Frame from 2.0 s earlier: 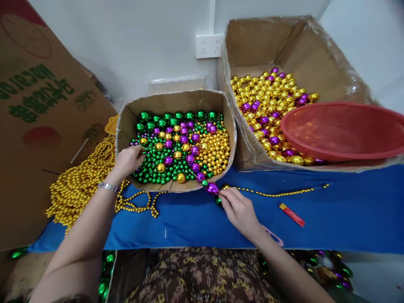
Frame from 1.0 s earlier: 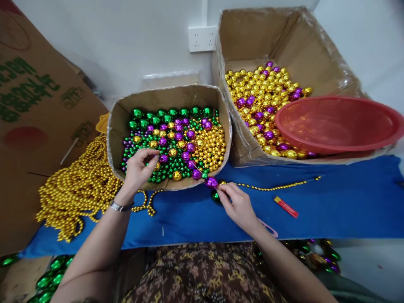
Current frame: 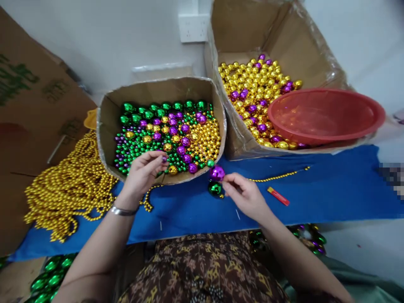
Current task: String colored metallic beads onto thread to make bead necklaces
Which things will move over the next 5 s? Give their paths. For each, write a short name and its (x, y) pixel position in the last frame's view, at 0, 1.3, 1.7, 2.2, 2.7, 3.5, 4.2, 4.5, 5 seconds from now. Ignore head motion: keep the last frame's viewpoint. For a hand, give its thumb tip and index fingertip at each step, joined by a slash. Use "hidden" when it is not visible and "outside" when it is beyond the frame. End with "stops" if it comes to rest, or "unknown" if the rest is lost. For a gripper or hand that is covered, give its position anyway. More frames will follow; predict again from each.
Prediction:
partly strung bead necklace: (220, 190) (216, 177) (216, 177) (216, 176) (214, 177) (216, 178) (217, 177) (216, 177) (219, 180)
large gold bead: (173, 170) (171, 158) (175, 162) (184, 170) (185, 171) (196, 167) (187, 172) (187, 174) (195, 199)
small purple bead: (164, 159) hidden hidden hidden hidden hidden (173, 163) (175, 166) (191, 197)
left hand: (162, 157)/(163, 155) (165, 152)/(170, 151) (172, 159)/(176, 154) (182, 170)/(182, 162) (182, 172)/(184, 164) (177, 174)/(179, 173) (171, 160)/(174, 157) (174, 164)/(177, 161) (192, 197)/(190, 196)
right hand: (223, 182)/(220, 183) (210, 189)/(207, 191) (211, 188)/(207, 190) (211, 187)/(207, 187) (207, 190)/(207, 182) (215, 186)/(215, 180) (211, 189)/(210, 182) (212, 189)/(210, 183) (213, 207)/(206, 199)

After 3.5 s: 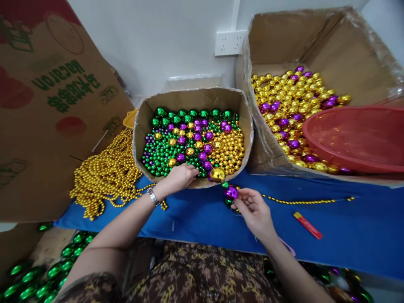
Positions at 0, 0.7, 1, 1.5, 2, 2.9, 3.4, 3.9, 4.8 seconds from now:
long beading needle with thread: hidden hidden hidden hidden (227, 206) hidden (318, 196) (282, 185) (224, 182)
partly strung bead necklace: (237, 190) (238, 189) (238, 190) (240, 192) (242, 197) (249, 197) (248, 191) stops
large gold bead: (217, 175) (206, 179) (206, 180) (210, 207) (219, 208) (208, 203) (203, 200) stops
small purple bead: hidden (197, 167) (198, 171) (211, 205) hidden hidden (204, 208) stops
left hand: (198, 178)/(200, 178) (196, 164)/(198, 162) (198, 168)/(200, 166) (211, 205)/(209, 203) (227, 204)/(226, 198) (212, 212)/(215, 202) (207, 170)/(208, 168) (191, 118)/(187, 117) (193, 151)/(204, 148)
right hand: (236, 199)/(237, 192) (231, 201)/(230, 194) (233, 201)/(230, 194) (229, 220)/(223, 209) (231, 212)/(222, 208) unknown

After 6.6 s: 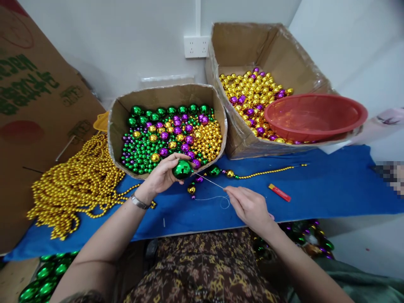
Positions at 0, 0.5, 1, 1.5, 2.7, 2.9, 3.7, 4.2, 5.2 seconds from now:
long beading needle with thread: (210, 181) (214, 188) (217, 193) (208, 174) hidden hidden (210, 172) (210, 178) (211, 184)
large green bead: (182, 169) (199, 179) (206, 187) (220, 184) (216, 190) (216, 195) (223, 200) stops
small gold bead: hidden hidden hidden hidden (209, 185) (210, 193) (221, 209) stops
large purple bead: hidden (196, 164) (196, 164) (196, 164) (196, 164) (196, 164) (193, 161) (190, 162) (198, 173)
left hand: (180, 161)/(189, 158) (201, 186)/(202, 168) (204, 194)/(209, 173) (211, 156)/(215, 158) (210, 184)/(210, 183) (210, 187)/(209, 188) (194, 155)/(198, 154) (188, 154)/(194, 152) (200, 173)/(200, 163)
right hand: (229, 193)/(224, 189) (226, 195)/(219, 194) (222, 196)/(216, 195) (232, 194)/(225, 193) (226, 197)/(221, 191) (229, 197)/(222, 191) (226, 190)/(219, 189) (224, 192)/(217, 191) (222, 194)/(216, 192)

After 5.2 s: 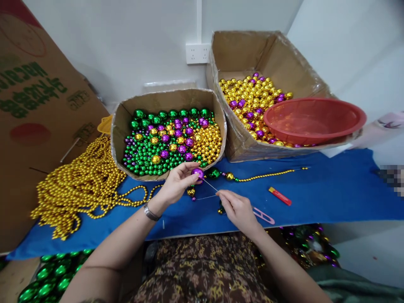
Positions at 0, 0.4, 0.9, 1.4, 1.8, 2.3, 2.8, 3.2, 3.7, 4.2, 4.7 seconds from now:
long beading needle with thread: (211, 186) (211, 186) (210, 188) (210, 188) (211, 189) (204, 178) (201, 179) (200, 179) (213, 193) (215, 194) (201, 179)
large purple bead: (198, 175) (196, 177) (197, 177) (196, 178) (199, 180) (213, 186) (210, 187) (209, 187) (207, 187) (208, 187) (213, 188)
small green bead: hidden hidden hidden hidden hidden hidden hidden (188, 170) (197, 179) (198, 179) (206, 182)
left hand: (199, 174)/(199, 165) (198, 178)/(197, 167) (197, 178)/(197, 168) (198, 180)/(196, 170) (203, 186)/(201, 175) (178, 167)/(180, 165) (181, 162)/(183, 160) (188, 168)/(190, 164) (199, 181)/(196, 173) (197, 177)/(196, 176) (197, 179)/(197, 179)

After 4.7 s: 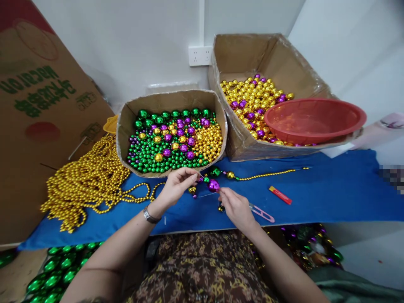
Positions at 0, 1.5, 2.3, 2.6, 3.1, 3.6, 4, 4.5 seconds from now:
long beading needle with thread: (201, 176) (210, 170) (210, 170) (208, 172) (207, 171) (203, 172) (204, 171) (203, 168)
large purple bead: (213, 185) (222, 184) (221, 184) (219, 185) (218, 185) (215, 185) stops
small green bead: (206, 179) (216, 177) (215, 176) (213, 178) (211, 177) (209, 178) (209, 177) (209, 175)
left hand: (197, 175)/(198, 175) (189, 155)/(188, 153) (183, 154)/(182, 151) (189, 160)/(189, 157) (191, 165)/(191, 163) (190, 165)/(191, 163) (181, 142)/(181, 141) (189, 144)/(190, 139)
right hand: (222, 194)/(217, 192) (230, 193)/(225, 193) (229, 192)/(224, 192) (227, 193)/(222, 192) (225, 193)/(220, 193) stops

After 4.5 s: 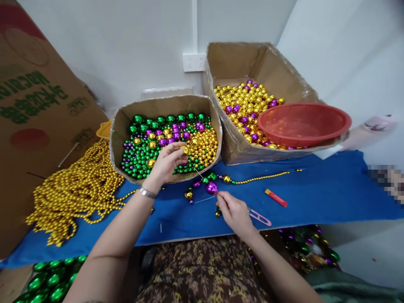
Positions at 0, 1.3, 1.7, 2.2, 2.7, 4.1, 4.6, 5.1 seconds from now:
long beading needle with thread: (199, 173) hidden hidden hidden hidden hidden hidden (183, 179)
large purple bead: (211, 188) (209, 192) (208, 193) (210, 194) (209, 198) (206, 198) stops
small green bead: (205, 180) (202, 185) (202, 186) (204, 187) (204, 190) (198, 191) stops
large gold bead: (184, 150) (194, 177) (193, 177) (195, 180) (195, 182) (189, 185) stops
left hand: (184, 150)/(185, 145) (195, 177)/(192, 169) (193, 177)/(190, 170) (196, 182)/(191, 174) (195, 184)/(193, 173) (176, 168)/(179, 166) (176, 170)/(177, 168) (179, 174)/(176, 171)
right hand: (220, 197)/(215, 197) (217, 200)/(212, 199) (217, 201)/(213, 200) (218, 202)/(214, 201) (213, 204)/(213, 192) stops

